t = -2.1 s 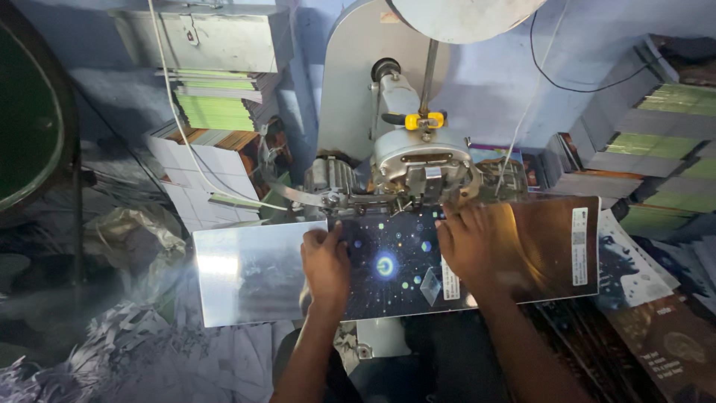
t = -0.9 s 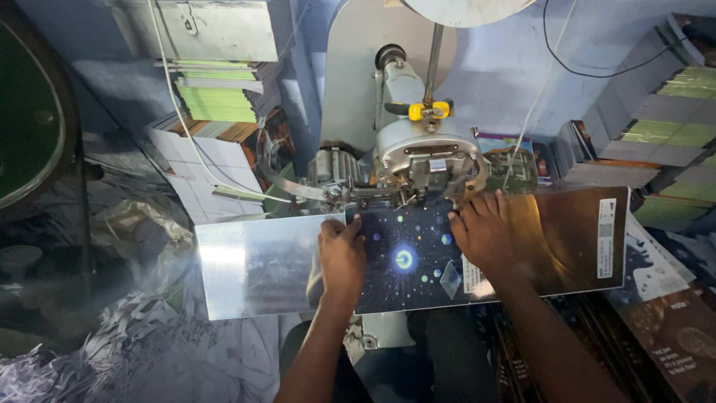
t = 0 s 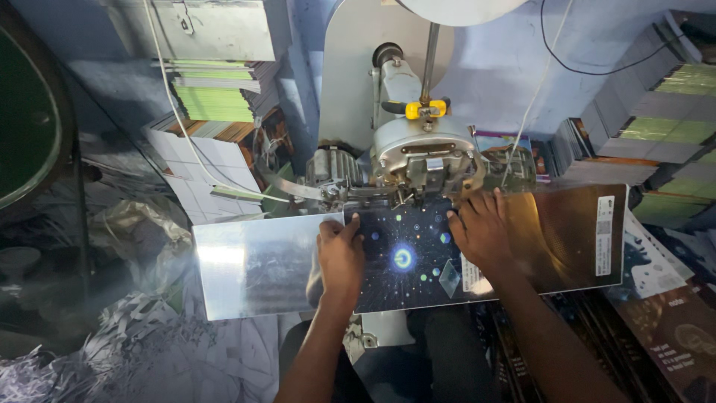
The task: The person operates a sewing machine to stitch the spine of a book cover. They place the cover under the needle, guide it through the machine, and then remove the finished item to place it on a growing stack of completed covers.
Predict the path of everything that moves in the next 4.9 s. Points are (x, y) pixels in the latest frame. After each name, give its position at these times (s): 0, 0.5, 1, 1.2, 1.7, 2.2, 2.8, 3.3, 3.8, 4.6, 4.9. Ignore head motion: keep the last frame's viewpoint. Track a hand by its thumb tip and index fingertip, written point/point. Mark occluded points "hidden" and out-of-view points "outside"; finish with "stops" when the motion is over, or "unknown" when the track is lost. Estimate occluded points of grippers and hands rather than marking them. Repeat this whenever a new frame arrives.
blue and brown glossy notebook: (486, 249) (490, 249) (496, 246) (502, 247) (515, 245) (523, 242) (521, 239) (529, 243) (570, 241) (709, 282) outside
left hand: (358, 238)/(358, 219) (362, 237)/(361, 218) (364, 240)/(367, 215) (369, 236)/(376, 215) (381, 239)/(389, 213) (399, 245)/(400, 219) (399, 245)/(399, 218) (401, 248)/(402, 220) (416, 257)/(407, 220) stops
right hand: (451, 216)/(459, 210) (428, 216)/(433, 201) (429, 216)/(433, 203) (436, 214)/(441, 195) (432, 218)/(433, 199) (446, 217)/(450, 201) (445, 216)/(452, 205) (534, 232)/(512, 186) (571, 212)/(554, 197) outside outside

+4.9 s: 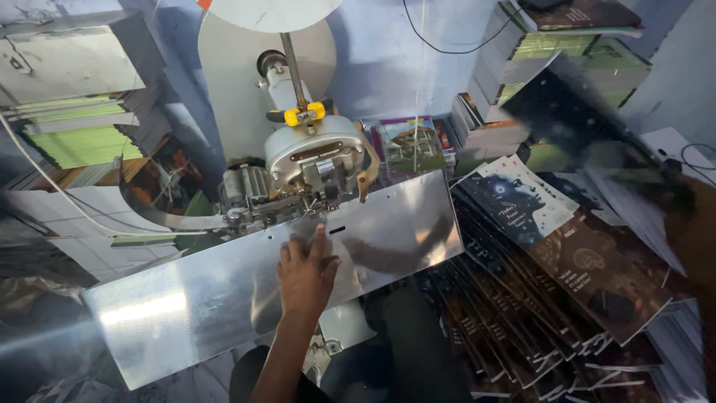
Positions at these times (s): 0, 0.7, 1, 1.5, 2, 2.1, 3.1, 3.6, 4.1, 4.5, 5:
blue and brown glossy notebook: (610, 162) (574, 235) (561, 242) (544, 248) (544, 248) (544, 248) (544, 248) hidden hidden hidden hidden
left hand: (339, 262)/(321, 226) (338, 265)/(322, 228) (337, 264)/(320, 227) (334, 266)/(319, 232) (292, 286)/(281, 257) (279, 294)/(272, 266) outside outside outside outside outside
right hand: (663, 196)/(663, 192) (524, 262)/(524, 233) (506, 247)/(506, 214) (432, 243)/(425, 211) (334, 264)/(321, 240) (322, 266)/(307, 242) (191, 289)/(192, 239) (188, 291)/(185, 244) (193, 288)/(190, 239) (195, 287)/(192, 237) (173, 314)/(161, 269)

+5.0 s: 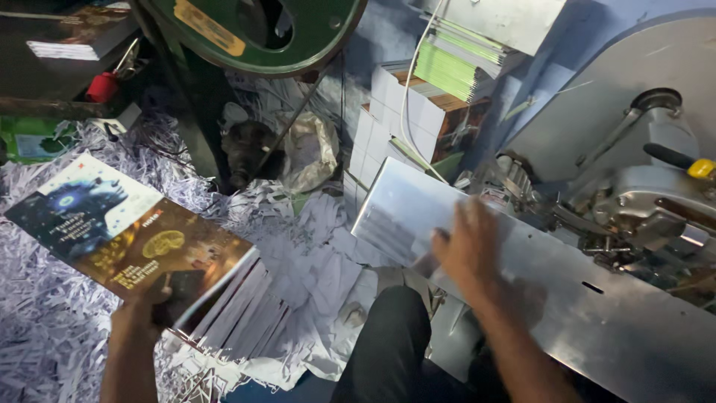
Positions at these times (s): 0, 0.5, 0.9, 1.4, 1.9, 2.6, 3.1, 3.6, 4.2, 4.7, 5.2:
blue and brown glossy notebook: (134, 238) (168, 257) (182, 260) (213, 262) (225, 258) (221, 251) (227, 251) (253, 253) (286, 252) (345, 230) (360, 199)
left hand: (165, 290)/(166, 280) (250, 316)/(249, 301) (280, 312)/(283, 302) (294, 271)/(297, 263) (305, 243)/(308, 221) (298, 244)/(302, 220) (306, 237)/(306, 223) (323, 235)/(319, 221) (327, 227)/(314, 214) (214, 149)/(182, 138) (162, 209)/(165, 188)
right hand: (433, 233)/(460, 200) (304, 290)/(321, 260) (307, 279)/(307, 269) (335, 277)/(335, 260) (347, 272)/(345, 258) (343, 270)/(356, 236) (357, 289)/(371, 244) (370, 286)/(371, 278) (411, 285)/(405, 280) (482, 284)/(470, 274) (495, 275)/(485, 266)

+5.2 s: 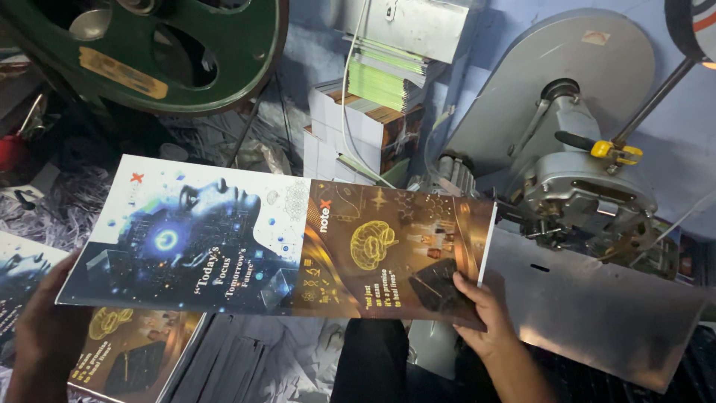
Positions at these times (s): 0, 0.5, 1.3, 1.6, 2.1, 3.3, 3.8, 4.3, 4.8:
blue and brown glossy notebook: (300, 244) (292, 242) (284, 266) (286, 273) (259, 257) (331, 238) (376, 256) (405, 262) (412, 263)
left hand: (96, 279)/(97, 254) (49, 285)/(43, 256) (86, 239)/(75, 218) (95, 233)/(85, 217) (67, 199)/(55, 180) (226, 161)/(223, 146) (273, 184)/(275, 169) (299, 189)/(300, 173) (306, 187)/(310, 173)
right hand: (459, 278)/(448, 270) (459, 272)/(454, 270) (495, 269)/(474, 282) (486, 278)/(469, 276) (447, 291)/(430, 272) (470, 256)/(471, 270) (519, 273)/(521, 290) (551, 285)/(557, 300) (558, 287)/(577, 259)

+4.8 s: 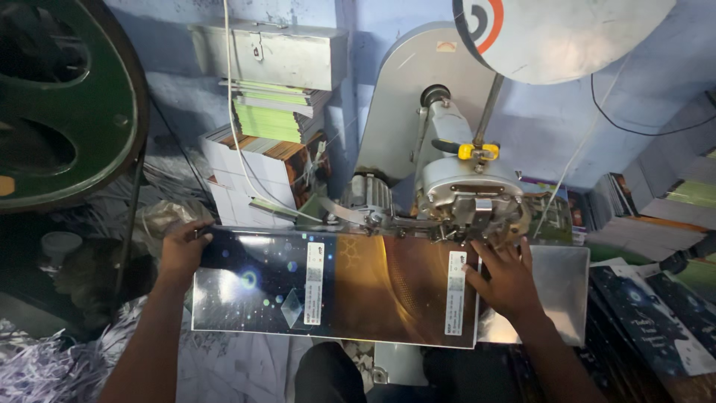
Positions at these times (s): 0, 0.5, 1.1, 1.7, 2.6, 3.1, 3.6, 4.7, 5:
blue and brown glossy notebook: (335, 285) (344, 285) (359, 285) (387, 285) (418, 285) (429, 285) (437, 287) (471, 287) (478, 288)
left hand: (212, 237)/(212, 222) (216, 240)/(216, 223) (232, 242)/(232, 225) (260, 242)/(259, 226) (289, 241)/(290, 224) (300, 240)/(302, 226) (307, 242)/(307, 226) (335, 253)/(334, 243) (340, 254)/(341, 243)
right hand: (466, 270)/(476, 239) (473, 271)/(480, 237) (489, 270)/(499, 243) (517, 269)/(523, 235) (473, 261)/(481, 234) (485, 260)/(497, 244) (491, 261)/(502, 242) (472, 260)/(480, 232) (478, 262)/(487, 235)

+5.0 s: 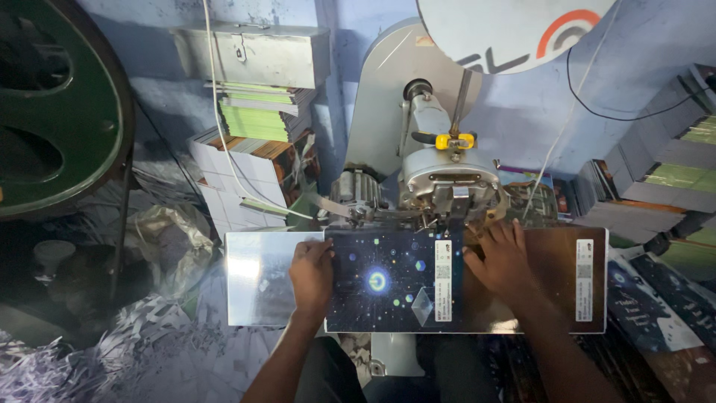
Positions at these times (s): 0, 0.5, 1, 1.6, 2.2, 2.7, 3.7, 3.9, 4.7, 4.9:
blue and brown glossy notebook: (464, 279) (480, 280) (484, 280) (492, 284) stops
large white wire spool disc: (514, 25) (514, 25) (514, 25) (514, 25) outside outside outside outside outside outside
thin stitching wire: hidden hidden hidden hidden (409, 10) (410, 20) outside outside outside outside
left hand: (328, 252)/(329, 240) (342, 251)/(347, 244) (347, 250)/(350, 246) (362, 223)/(361, 215) (419, 45)/(408, 15) (398, 30)/(399, 31) (353, 13)/(354, 13) (365, 9)/(365, 6) (387, 54)/(355, 6) (348, 88)/(325, 43)
right hand: (466, 253)/(474, 227) (461, 253)/(472, 222) (452, 253)/(461, 225) (505, 227)/(502, 218) (525, 80)/(502, 82) (573, 44)/(557, 52) (550, 58)/(547, 65) (596, 35)/(582, 47) (536, 159)/(524, 163) (528, 200)/(517, 201)

